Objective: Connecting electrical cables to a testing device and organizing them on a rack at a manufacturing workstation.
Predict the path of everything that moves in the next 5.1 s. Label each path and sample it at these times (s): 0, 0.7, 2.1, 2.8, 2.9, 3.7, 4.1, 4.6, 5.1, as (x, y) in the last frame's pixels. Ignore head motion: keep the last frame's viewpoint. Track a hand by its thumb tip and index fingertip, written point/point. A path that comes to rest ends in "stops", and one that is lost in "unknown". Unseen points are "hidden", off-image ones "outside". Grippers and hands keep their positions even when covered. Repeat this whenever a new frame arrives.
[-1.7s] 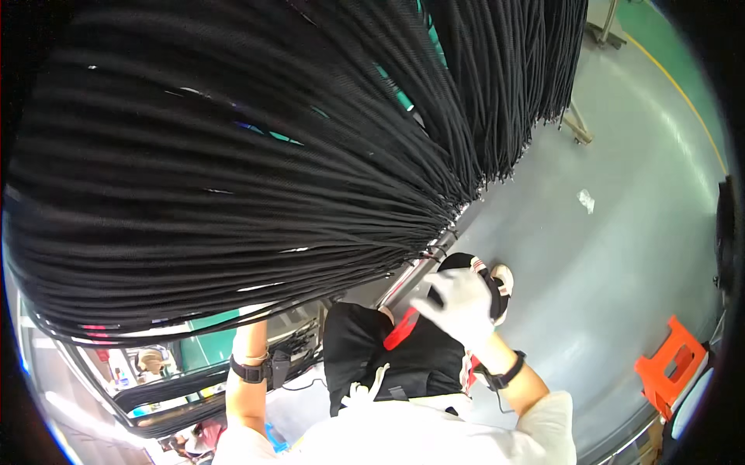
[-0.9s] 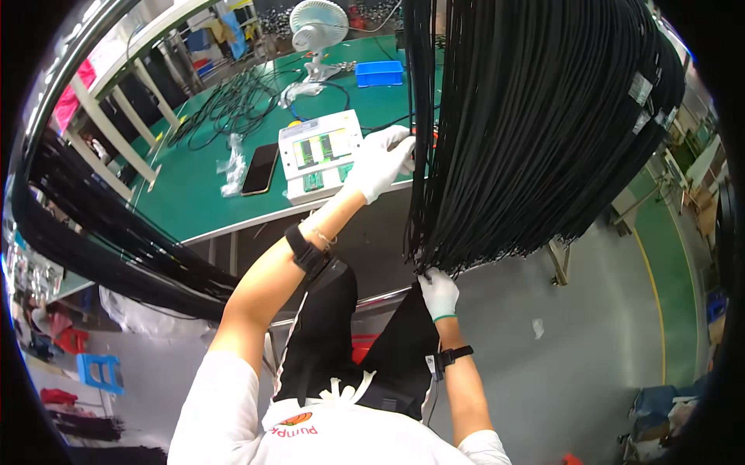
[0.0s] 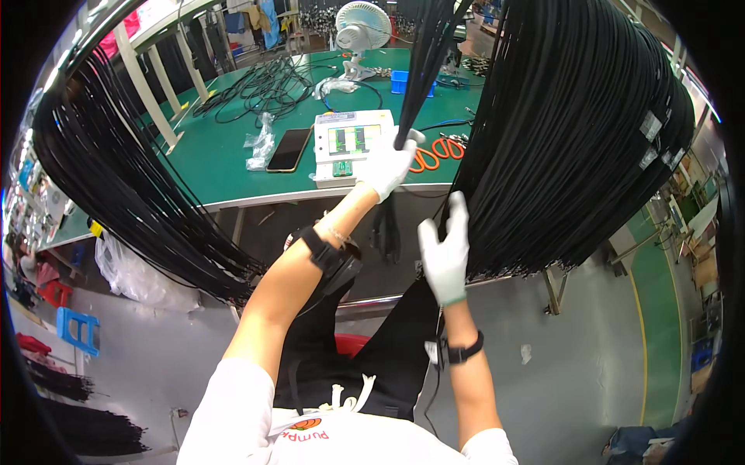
large bundle of black cables: (559, 145) (539, 130) (546, 101) (546, 101) (546, 101) (546, 153) (529, 172) (531, 180) (531, 180)
left hand: (411, 139)/(416, 143) (440, 178)/(426, 164) (287, 248)/(282, 244) (335, 282)/(331, 276) (338, 282)/(334, 276) (270, 348)/(269, 350) (302, 298)/(311, 297) (306, 289)/(318, 289) (344, 230)/(360, 219)
right hand: (427, 231)/(450, 201) (442, 231)/(457, 216) (370, 361)/(368, 363) (443, 369)/(444, 369) (447, 367)/(449, 367) (515, 248)/(531, 239) (471, 253)/(496, 243) (448, 319)/(457, 317) (609, 80)/(618, 48)

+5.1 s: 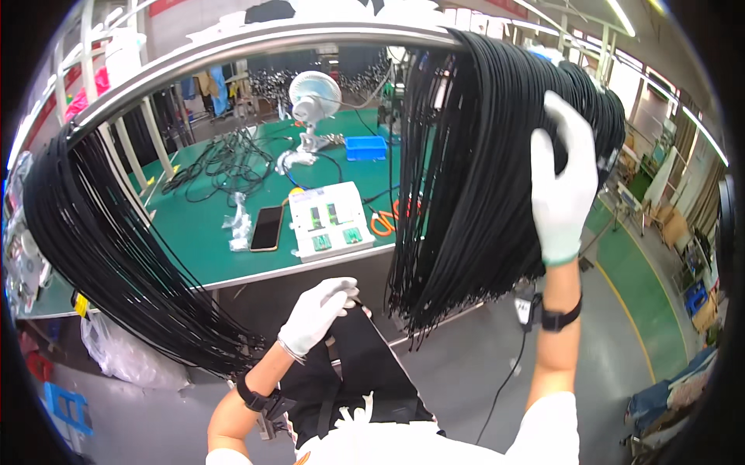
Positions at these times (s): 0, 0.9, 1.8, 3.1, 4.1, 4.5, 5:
large bundle of black cables: (489, 174) (474, 168) (495, 185) stops
black braided cable: hidden hidden (331, 207) (357, 284) (332, 277) (328, 266) (311, 267)
left hand: (340, 295)/(350, 283) (369, 246)/(362, 218) (350, 251)/(359, 252) (351, 315)/(359, 314) (346, 274)/(351, 279) (336, 260)/(342, 268) (335, 259)/(336, 265)
right hand: (541, 139)/(548, 110) (462, 27)/(451, 16) (408, 258)/(401, 252) (340, 328)/(328, 318) (373, 284)/(368, 294) (364, 265)/(359, 277) (363, 263)/(361, 279)

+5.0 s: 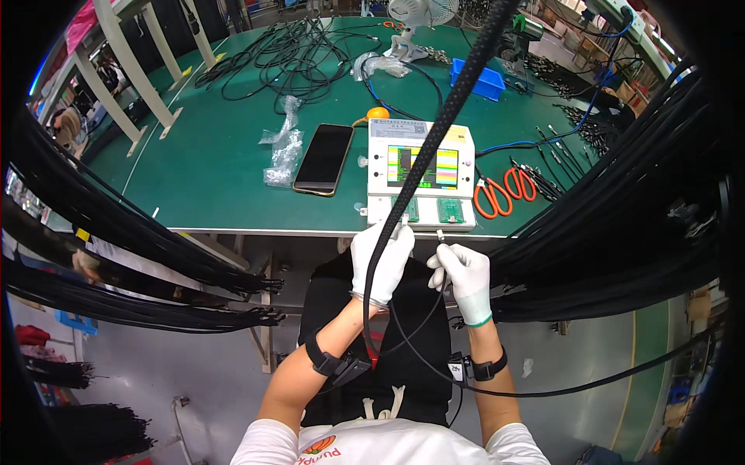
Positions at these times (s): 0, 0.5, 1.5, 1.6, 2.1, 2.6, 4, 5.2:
black braided cable: (377, 256) (383, 253) (343, 130) (257, 163) (242, 245) (242, 245) (247, 237) (204, 197)
black braided cable: hidden hidden hidden hidden (618, 219) (489, 282) (389, 268) (509, 303)
left hand: (408, 229)/(406, 235) (410, 224)/(408, 235) (356, 274)/(363, 247) (320, 248)/(325, 222) (483, 255)/(488, 221) (432, 290)/(440, 297) (408, 224)/(418, 236) (404, 222)/(425, 234)
right hand: (443, 246)/(434, 266) (448, 243)/(437, 262) (528, 256)/(536, 248) (682, 248)/(707, 232) unknown

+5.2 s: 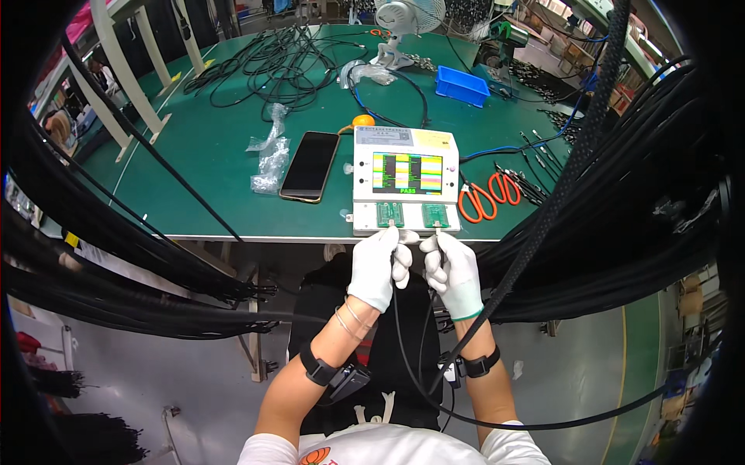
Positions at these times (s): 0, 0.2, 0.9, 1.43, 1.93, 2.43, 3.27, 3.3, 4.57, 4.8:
black braided cable: (495, 302) (494, 301) (385, 244) (221, 274) (221, 274) (268, 269) (300, 253) stops
black braided cable: hidden hidden hidden hidden (564, 238) (499, 185) (513, 336) (525, 337) (575, 327) (563, 325)
left hand: (390, 227)/(411, 239) (389, 228)/(412, 240) (353, 286)/(359, 262) (482, 240)/(488, 197) (471, 274)/(484, 261) (386, 230)/(393, 233) (417, 299)/(425, 308) (415, 300)/(424, 308) (394, 237)/(391, 239) (395, 236)/(389, 239)
right hand: (446, 235)/(427, 248) (445, 232)/(429, 246) (549, 254)/(561, 239) unknown

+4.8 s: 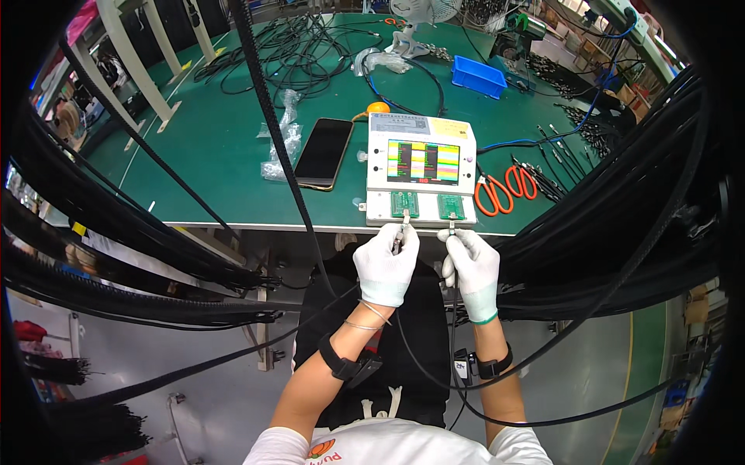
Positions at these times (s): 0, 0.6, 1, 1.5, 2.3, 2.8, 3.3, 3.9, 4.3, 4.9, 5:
black braided cable: (314, 244) (314, 244) (274, 217) hidden hidden hidden hidden hidden hidden hidden hidden
black braided cable: (576, 325) (581, 328) (585, 337) (263, 365) (263, 365) (263, 365) (263, 365) (242, 313) (256, 313) (239, 271) hidden
black braided cable: hidden hidden hidden hidden (514, 237) (424, 258) (529, 300) (447, 251) (472, 265) (497, 283) (466, 277)
left hand: (408, 227)/(402, 230) (409, 222)/(405, 228) (421, 279)/(426, 282) (343, 247)/(362, 226) (437, 288)/(452, 302) (439, 312)/(445, 319) (450, 306)/(448, 296) (399, 226)/(406, 236) (401, 223)/(413, 236) (401, 236)/(403, 244) (400, 232)/(402, 238)

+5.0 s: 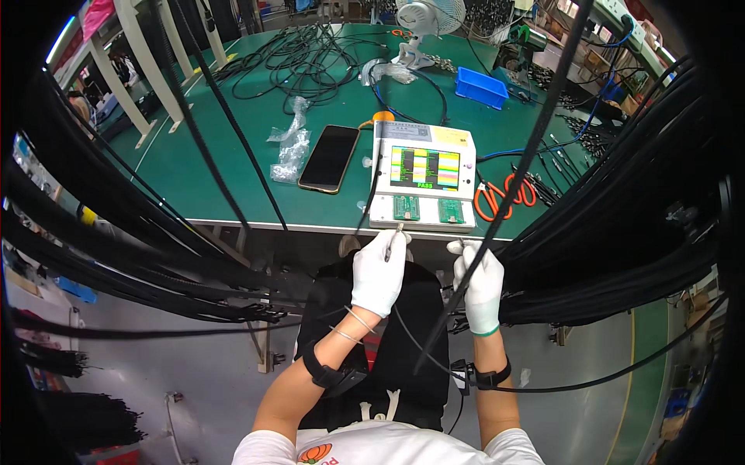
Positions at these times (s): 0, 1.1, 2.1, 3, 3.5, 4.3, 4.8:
black braided cable: (466, 279) (439, 257) (270, 401) (270, 401) (270, 401) (270, 401) (309, 271)
black braided cable: hidden hidden hidden (515, 246) (432, 302) (530, 341) (528, 243)
left hand: (402, 235)/(404, 241) (403, 224)/(420, 238) (348, 230)/(375, 223) (434, 299)/(446, 311) (428, 315)/(436, 328) (462, 296)/(463, 289) (409, 223)/(410, 227)
right hand: (469, 248)/(456, 249) (452, 238)/(457, 238) unknown

